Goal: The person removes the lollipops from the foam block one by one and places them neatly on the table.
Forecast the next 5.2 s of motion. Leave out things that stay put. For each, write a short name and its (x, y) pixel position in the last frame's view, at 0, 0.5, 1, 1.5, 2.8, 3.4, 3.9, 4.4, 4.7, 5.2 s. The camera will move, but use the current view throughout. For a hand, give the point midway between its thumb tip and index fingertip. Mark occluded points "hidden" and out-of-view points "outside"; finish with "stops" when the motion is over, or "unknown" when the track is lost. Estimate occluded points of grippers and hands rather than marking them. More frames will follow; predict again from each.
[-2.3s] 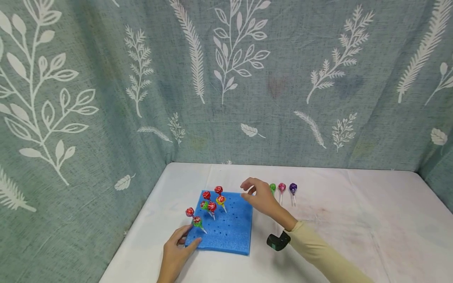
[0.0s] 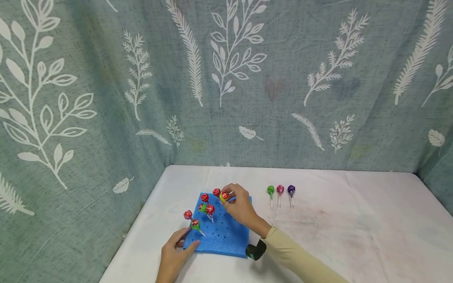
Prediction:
yellow lollipop: (224, 197) (231, 195) (237, 193) (245, 190) (269, 190) (276, 189) (283, 189) (289, 188) (292, 189) (297, 188)
right hand: (214, 197) (220, 194) (226, 190) (234, 187) (256, 188) (264, 187) (270, 187) (276, 186) (280, 185) (286, 186)

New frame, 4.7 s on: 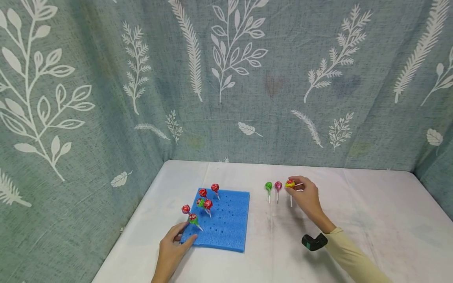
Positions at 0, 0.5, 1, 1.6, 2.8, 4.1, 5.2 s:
yellow lollipop: (290, 186) (295, 185) (299, 186) stops
right hand: (278, 182) (284, 183) (288, 183) (289, 183) (289, 185) (291, 181) (268, 180)

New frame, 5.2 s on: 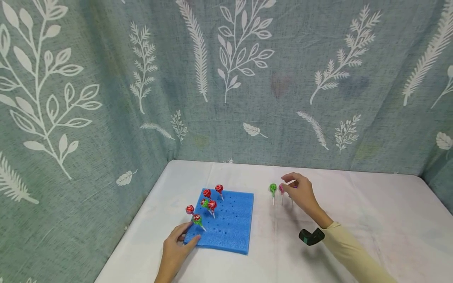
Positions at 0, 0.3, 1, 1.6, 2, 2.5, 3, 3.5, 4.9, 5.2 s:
right hand: (273, 182) (263, 184) (249, 186) (241, 184) (233, 185) (225, 186) (218, 186) (215, 188) (211, 189) (215, 184)

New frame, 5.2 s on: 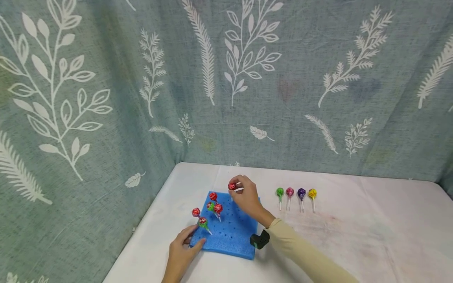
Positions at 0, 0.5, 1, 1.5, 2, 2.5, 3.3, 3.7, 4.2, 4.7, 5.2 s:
red lollipop: (232, 187) (244, 186) (253, 185) (261, 184) (269, 183) (276, 182) (290, 182) (298, 181) (306, 181) (313, 184) (319, 185)
right hand: (221, 187) (233, 184) (242, 183) (250, 183) (257, 181) (264, 180) (278, 179) (286, 178) (293, 179) (300, 181) (306, 181)

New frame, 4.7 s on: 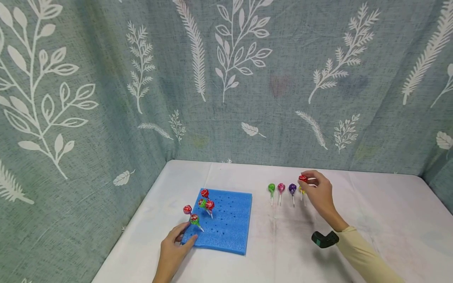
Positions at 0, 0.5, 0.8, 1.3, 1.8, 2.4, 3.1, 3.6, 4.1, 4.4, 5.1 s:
red lollipop: (303, 179) (309, 181) (311, 182) (314, 185) (317, 186) (316, 189) stops
right hand: (291, 177) (297, 177) (299, 178) (302, 181) (304, 183) (304, 188) (303, 187) (304, 185) (304, 180) (299, 180) (277, 179)

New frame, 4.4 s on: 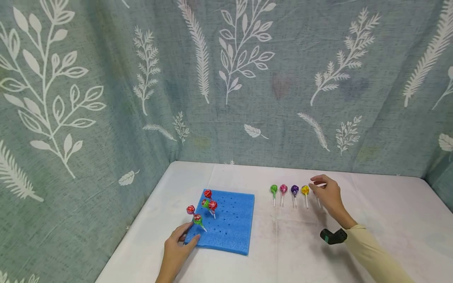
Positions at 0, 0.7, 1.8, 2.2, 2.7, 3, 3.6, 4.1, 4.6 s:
right hand: (301, 181) (279, 180) (248, 181) (236, 183) (225, 187) (220, 191) (208, 199) (200, 205) (201, 207)

